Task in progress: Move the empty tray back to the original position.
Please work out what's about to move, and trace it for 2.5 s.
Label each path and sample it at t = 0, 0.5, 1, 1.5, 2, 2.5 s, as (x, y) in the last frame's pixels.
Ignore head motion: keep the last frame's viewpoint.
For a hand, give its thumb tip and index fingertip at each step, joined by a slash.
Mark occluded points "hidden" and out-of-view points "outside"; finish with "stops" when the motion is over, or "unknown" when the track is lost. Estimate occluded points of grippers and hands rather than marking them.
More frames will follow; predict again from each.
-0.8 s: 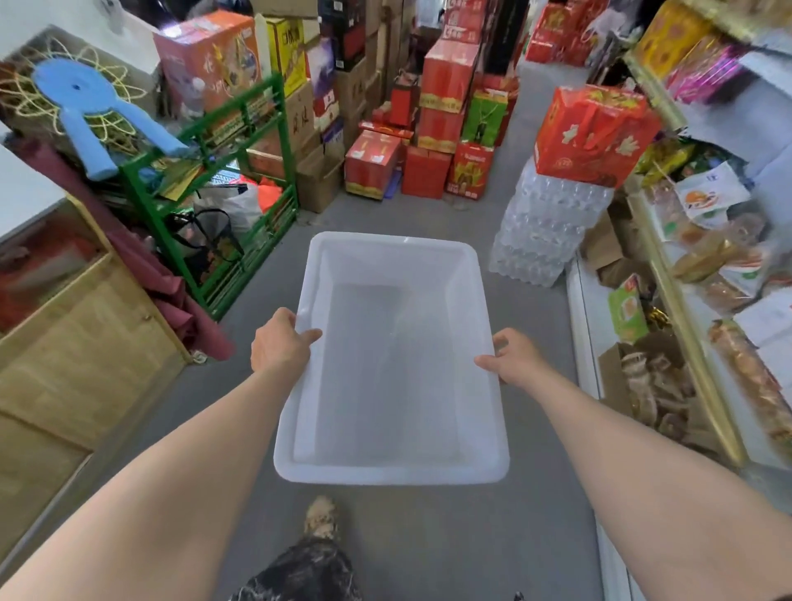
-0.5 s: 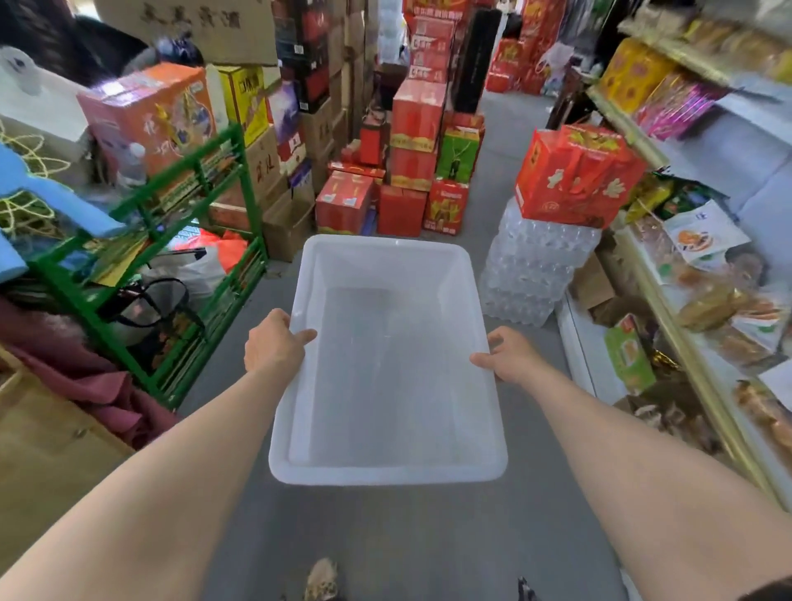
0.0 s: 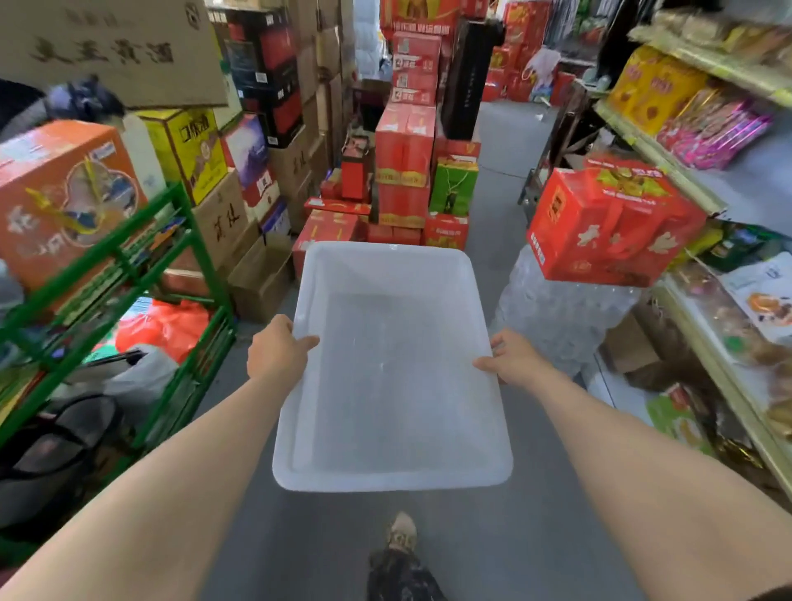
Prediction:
white plastic tray: (391, 368) (390, 221) (388, 140) (404, 103) (408, 91) (407, 102)
left hand: (314, 334)/(292, 338) (340, 199)/(326, 198) (352, 121)/(342, 122) (374, 90)/(365, 90) (382, 79)/(374, 80) (384, 91)/(375, 92)
right hand: (473, 364)/(488, 352) (442, 219)/(452, 213) (429, 143)/(437, 140) (436, 102)/(442, 99) (439, 90)/(443, 89) (436, 98)/(439, 96)

